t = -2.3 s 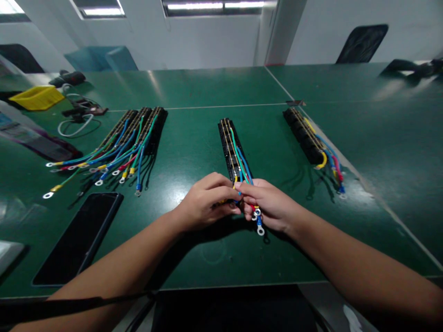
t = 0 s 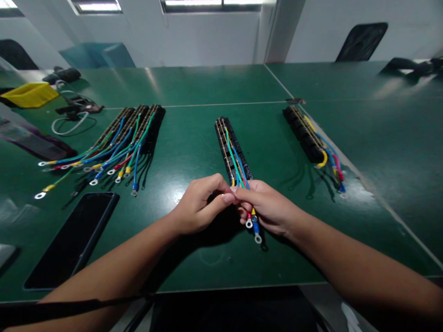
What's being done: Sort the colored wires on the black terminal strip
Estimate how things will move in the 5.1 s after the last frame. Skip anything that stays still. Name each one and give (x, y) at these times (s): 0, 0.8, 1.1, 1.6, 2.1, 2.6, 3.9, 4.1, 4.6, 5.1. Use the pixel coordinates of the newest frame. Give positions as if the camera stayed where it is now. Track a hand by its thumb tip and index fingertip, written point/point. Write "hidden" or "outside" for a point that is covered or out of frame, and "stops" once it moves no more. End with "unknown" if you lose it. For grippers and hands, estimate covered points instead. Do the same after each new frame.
left hand: (233, 197)/(228, 200) (236, 210)/(230, 213) (237, 206)/(232, 210) (236, 206)/(233, 210) (236, 209)/(233, 210) (238, 212)/(229, 207) (234, 205)/(226, 208) (233, 202)/(228, 209) stops
right hand: (227, 190)/(236, 199) (231, 186)/(235, 193) (232, 184)/(234, 190) (233, 186)/(236, 190) (232, 184)/(236, 194) stops

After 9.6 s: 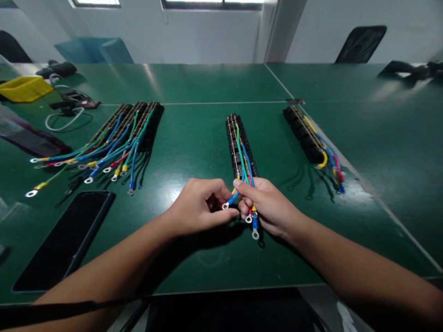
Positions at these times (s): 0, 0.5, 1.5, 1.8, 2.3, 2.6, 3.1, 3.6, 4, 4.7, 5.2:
left hand: (237, 213)/(228, 205) (230, 199)/(222, 204) (233, 199)/(221, 206) (231, 197)/(222, 208) (234, 199)/(222, 206) (233, 191)/(227, 205) (238, 197)/(233, 212) (236, 204)/(226, 217) (231, 205)/(218, 213) stops
right hand: (233, 181)/(237, 193) (229, 185)/(236, 197) (228, 185)/(236, 197) (229, 185)/(234, 197) (230, 182)/(236, 195) (229, 183)/(234, 196) (228, 183)/(233, 197) (231, 184)/(235, 197) (231, 184)/(236, 198) (230, 187)/(234, 201) (230, 188)/(235, 203)

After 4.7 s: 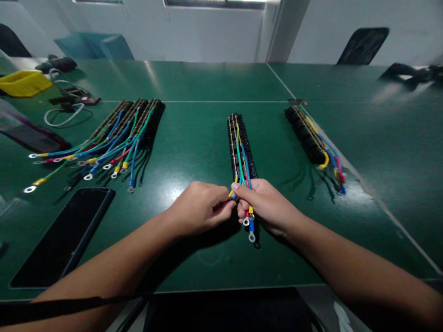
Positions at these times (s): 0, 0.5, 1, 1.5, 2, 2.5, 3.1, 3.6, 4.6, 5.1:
left hand: (232, 204)/(220, 211) (232, 203)/(220, 209) (234, 206)/(224, 208) (232, 202)/(222, 206) (233, 201)/(223, 207) (233, 202)/(224, 208) (234, 198)/(224, 207) (232, 205)/(228, 202) stops

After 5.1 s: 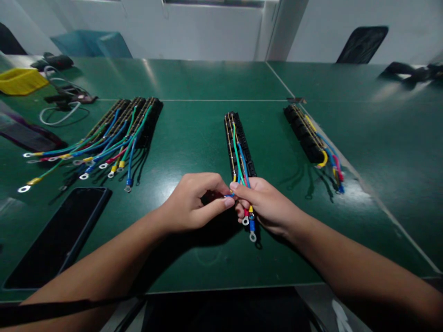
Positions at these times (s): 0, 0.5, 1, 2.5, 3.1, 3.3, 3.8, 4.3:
left hand: (231, 201)/(226, 200) (233, 205)/(223, 210) (235, 207)/(224, 205) (235, 203)/(223, 208) (232, 201)/(222, 206) (231, 200)/(221, 206) (228, 197)/(218, 202) (226, 192)/(216, 199)

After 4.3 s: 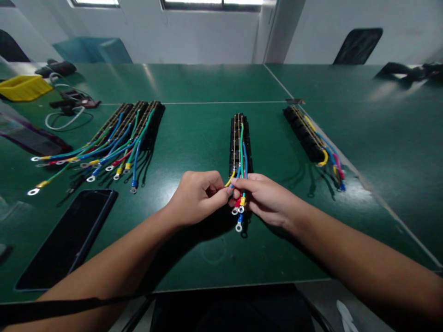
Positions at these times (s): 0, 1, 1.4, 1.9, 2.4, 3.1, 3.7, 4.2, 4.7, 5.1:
left hand: (231, 192)/(221, 198) (236, 195)/(227, 199) (234, 194)/(228, 203) (236, 197)/(227, 204) (236, 197)/(226, 204) (235, 197)/(230, 206) (236, 196)/(230, 206) (236, 199)/(226, 207) stops

